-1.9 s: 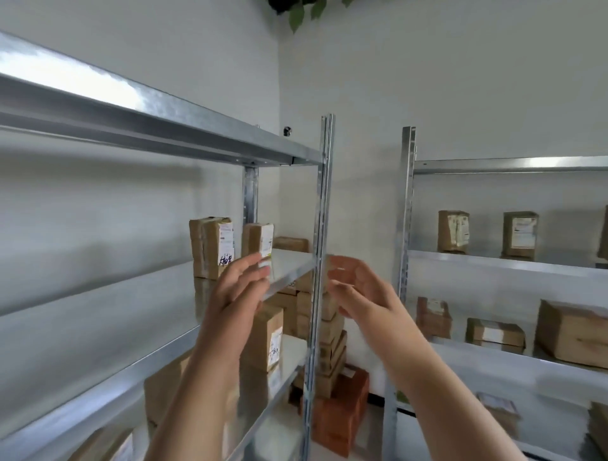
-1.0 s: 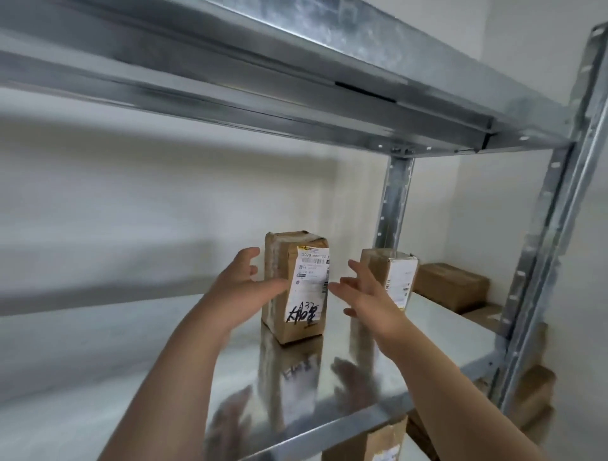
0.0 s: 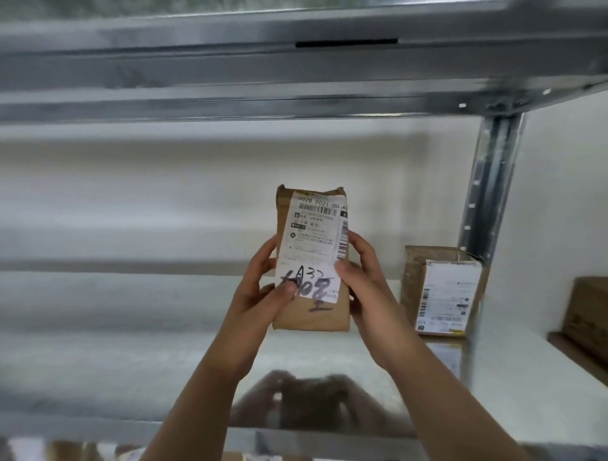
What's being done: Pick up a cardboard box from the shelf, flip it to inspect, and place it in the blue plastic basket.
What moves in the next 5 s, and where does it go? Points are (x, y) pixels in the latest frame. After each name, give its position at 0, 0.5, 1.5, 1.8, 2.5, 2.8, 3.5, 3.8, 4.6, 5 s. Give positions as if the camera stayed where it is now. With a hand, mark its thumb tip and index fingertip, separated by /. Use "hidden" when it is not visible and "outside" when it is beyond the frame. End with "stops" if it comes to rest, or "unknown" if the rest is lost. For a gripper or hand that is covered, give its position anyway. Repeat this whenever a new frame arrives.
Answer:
tall cardboard box with handwritten label: (313, 259) (303, 257) (300, 247) (303, 246) (300, 246) (301, 258) (300, 255) (292, 253) (293, 258) (300, 246)
left hand: (299, 276)/(286, 239) (256, 266)/(267, 245) (265, 270)/(270, 245) (255, 265)/(268, 250) (277, 277)/(283, 246) (254, 278)/(252, 257) (279, 280)/(282, 248) (257, 274)/(267, 260) (275, 284)/(280, 249) (277, 292)/(275, 253)
right hand: (332, 260)/(338, 230) (330, 274)/(325, 243) (325, 278)/(334, 234) (322, 280)/(325, 241) (310, 294)/(327, 235) (313, 287)/(312, 262) (318, 289)/(324, 249) (326, 273)/(328, 240) (307, 294)/(317, 242) (315, 284)/(320, 242)

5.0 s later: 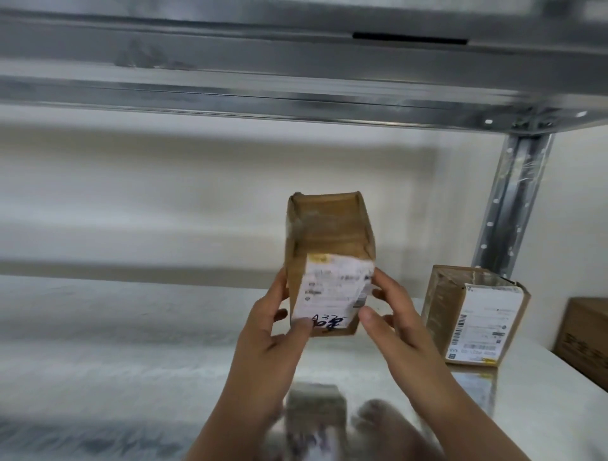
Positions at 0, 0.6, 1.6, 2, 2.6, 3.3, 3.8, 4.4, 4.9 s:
tall cardboard box with handwritten label: (329, 263) (343, 277) (336, 288) (332, 281) (333, 291) (333, 304) (339, 301) (333, 296) (336, 295)
left hand: (304, 316)/(301, 270) (289, 295)/(303, 266) (318, 326)/(305, 278) (285, 297)/(299, 282) (307, 323)/(294, 278) (350, 340)/(294, 277) (338, 327)/(303, 276) (337, 338)/(298, 266) (339, 313)/(310, 265)
right hand: (362, 312)/(361, 262) (388, 301)/(364, 285) (363, 316)/(352, 291) (374, 287)/(350, 285) (378, 299)/(343, 281) (349, 323)/(359, 263) (348, 324)/(365, 261) (351, 330)/(358, 265) (350, 320)/(363, 261)

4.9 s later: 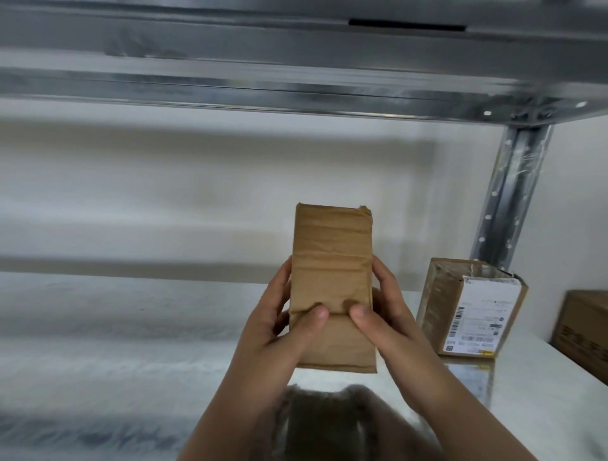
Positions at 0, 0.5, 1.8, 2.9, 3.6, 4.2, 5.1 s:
tall cardboard box with handwritten label: (333, 287) (328, 290) (335, 300) (335, 288) (329, 294) (342, 284) (337, 282)
left hand: (336, 305)/(307, 258) (329, 308)/(293, 269) (334, 339)/(300, 269) (339, 327)/(303, 256) (287, 282)/(292, 295) (305, 309)/(302, 266) (299, 283)/(295, 265)
right hand: (346, 312)/(360, 253) (348, 314)/(362, 256) (345, 331)/(356, 258) (359, 304)/(342, 277) (378, 288)/(349, 282) (373, 301)/(364, 260) (354, 318)/(363, 256)

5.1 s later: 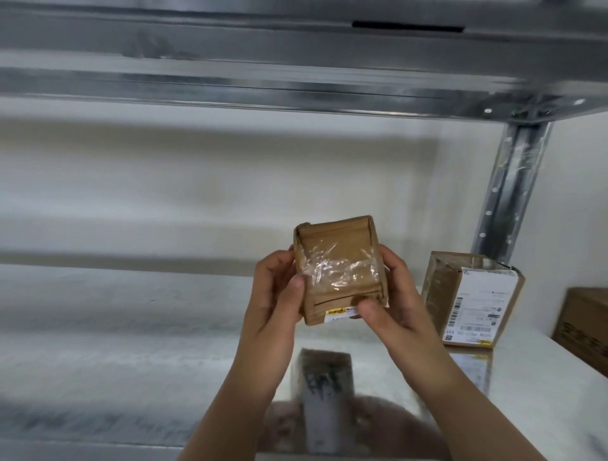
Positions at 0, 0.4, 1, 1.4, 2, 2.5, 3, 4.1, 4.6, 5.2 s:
tall cardboard box with handwritten label: (340, 270) (345, 282) (414, 317) outside hidden hidden hidden outside outside outside
left hand: (305, 270)/(300, 255) (296, 263)/(305, 235) (339, 278)/(413, 265) outside unknown
right hand: (357, 303)/(365, 247) (375, 282)/(365, 234) (431, 266)/(381, 246) outside unknown

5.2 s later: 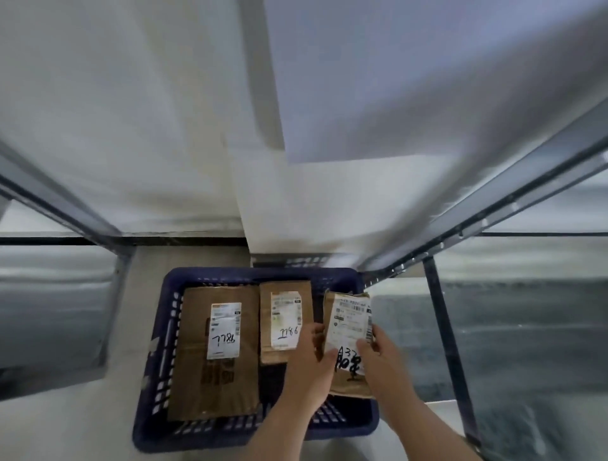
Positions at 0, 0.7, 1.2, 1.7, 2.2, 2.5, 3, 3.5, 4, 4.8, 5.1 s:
tall cardboard box with handwritten label: (348, 342) (330, 313) (330, 318) (327, 314) (327, 313) (329, 330) (329, 330) hidden hidden hidden hidden
left hand: (334, 349)/(332, 329) (325, 341)/(336, 322) (309, 327)/(319, 322) (302, 337)/(310, 307) (299, 335)/(308, 313) (293, 302)/(300, 281) unknown
right hand: (359, 340)/(351, 328) (323, 331)/(350, 298) (312, 357)/(346, 301) (320, 345)/(335, 311) (324, 339)/(318, 320) (345, 305)/(342, 289) unknown

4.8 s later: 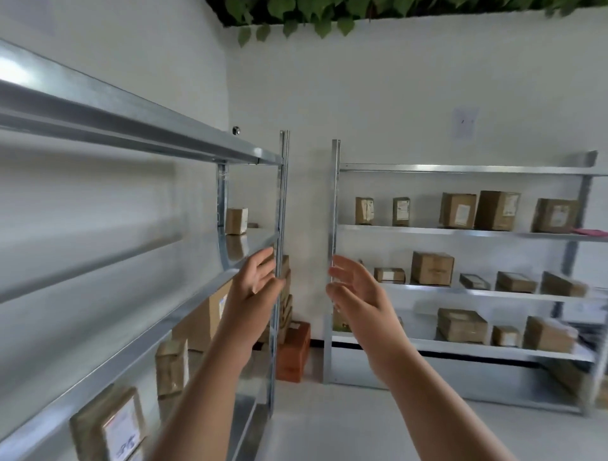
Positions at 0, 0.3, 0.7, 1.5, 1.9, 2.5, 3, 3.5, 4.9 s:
small cardboard box with white printed label: (237, 221) (237, 221) (237, 221) (237, 221) (239, 220) (243, 212) (242, 210) (249, 211) (247, 209)
left hand: (282, 274)/(273, 245) (311, 245)/(304, 227) (296, 220)/(291, 209) (246, 219)/(226, 210) (243, 223)/(232, 214) (247, 213)/(239, 205) (240, 213)/(239, 213) (257, 211)/(247, 205) (254, 212)/(243, 203)
right hand: (328, 283)/(332, 254) (337, 245)/(338, 228) (318, 218)/(316, 209) (257, 218)/(254, 212) (247, 218)/(242, 215) (250, 212)/(246, 207) (257, 208)/(246, 204) stops

